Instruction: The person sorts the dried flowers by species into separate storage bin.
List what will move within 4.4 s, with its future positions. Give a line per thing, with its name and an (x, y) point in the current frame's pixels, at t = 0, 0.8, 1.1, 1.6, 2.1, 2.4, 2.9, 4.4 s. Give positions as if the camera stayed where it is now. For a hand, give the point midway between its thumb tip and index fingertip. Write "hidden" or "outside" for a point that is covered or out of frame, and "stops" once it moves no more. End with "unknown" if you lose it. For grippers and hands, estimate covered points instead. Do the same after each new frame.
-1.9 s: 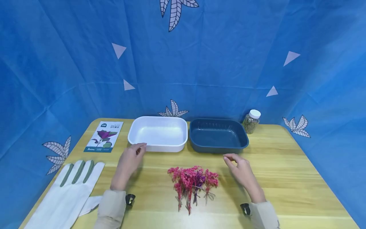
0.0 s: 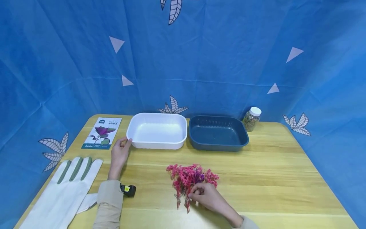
dense pink dried flower sprig: (187, 177) (191, 175) (192, 170) (189, 138) (176, 120) (169, 120) (156, 137) (156, 137)
right hand: (190, 196) (193, 193) (192, 187) (189, 156) (179, 132) (175, 131) (175, 135) (175, 172)

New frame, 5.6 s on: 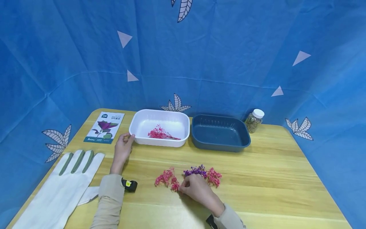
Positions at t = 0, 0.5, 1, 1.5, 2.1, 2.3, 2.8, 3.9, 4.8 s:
branching pink dried flower sprig: (170, 180) (171, 163) (174, 132) (175, 117) (173, 126) stops
right hand: (181, 190) (179, 177) (181, 145) (180, 129) (184, 130) (186, 130) (195, 141) (212, 172) (208, 190)

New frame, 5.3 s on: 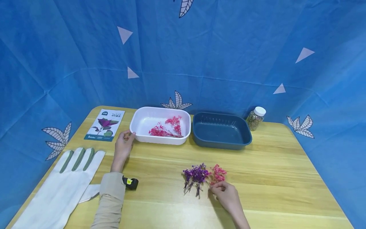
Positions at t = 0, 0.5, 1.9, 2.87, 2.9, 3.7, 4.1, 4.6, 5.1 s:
small pink dried flower sprig: (217, 175) (223, 169) (186, 117) (176, 125) stops
left hand: (134, 131) (134, 131) (135, 131) (135, 131) (135, 131) (134, 131) (132, 130) (145, 126) (186, 157)
right hand: (213, 187) (217, 181) (185, 128) (184, 129) (184, 129) (197, 127) (220, 131) (243, 139) (253, 142)

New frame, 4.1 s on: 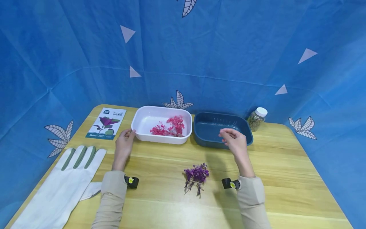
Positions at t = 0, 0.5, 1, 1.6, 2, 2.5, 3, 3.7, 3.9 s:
small purple dried flower sprig: (188, 174) (188, 174) (188, 174) (189, 173) (189, 174) (190, 168) (199, 139) (207, 133) (212, 135)
left hand: (134, 129) (146, 125) (187, 157) (190, 170) (190, 171) (190, 164) (196, 136) (200, 127) (200, 128)
right hand: (221, 131) (244, 140) (254, 143) (252, 143) stops

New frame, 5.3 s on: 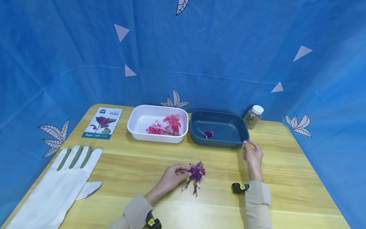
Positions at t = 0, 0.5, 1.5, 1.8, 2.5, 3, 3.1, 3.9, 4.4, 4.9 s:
bushy purple dried flower sprig: (196, 171) (196, 171) (195, 167) (195, 159) (201, 126) (201, 116) (200, 116) (200, 129) stops
left hand: (192, 171) (193, 179) (192, 174) (192, 167) (199, 134) (201, 124) (201, 124) (197, 126) (195, 139) (194, 159)

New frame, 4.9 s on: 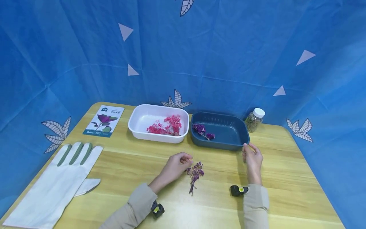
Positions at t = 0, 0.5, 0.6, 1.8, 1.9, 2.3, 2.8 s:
sparse purple dried flower sprig: (195, 174) (195, 174) (196, 173) (202, 160) (205, 154) (207, 127) (210, 119)
left hand: (194, 160) (195, 174) (196, 178) (196, 167) (198, 161) (200, 136) (205, 126)

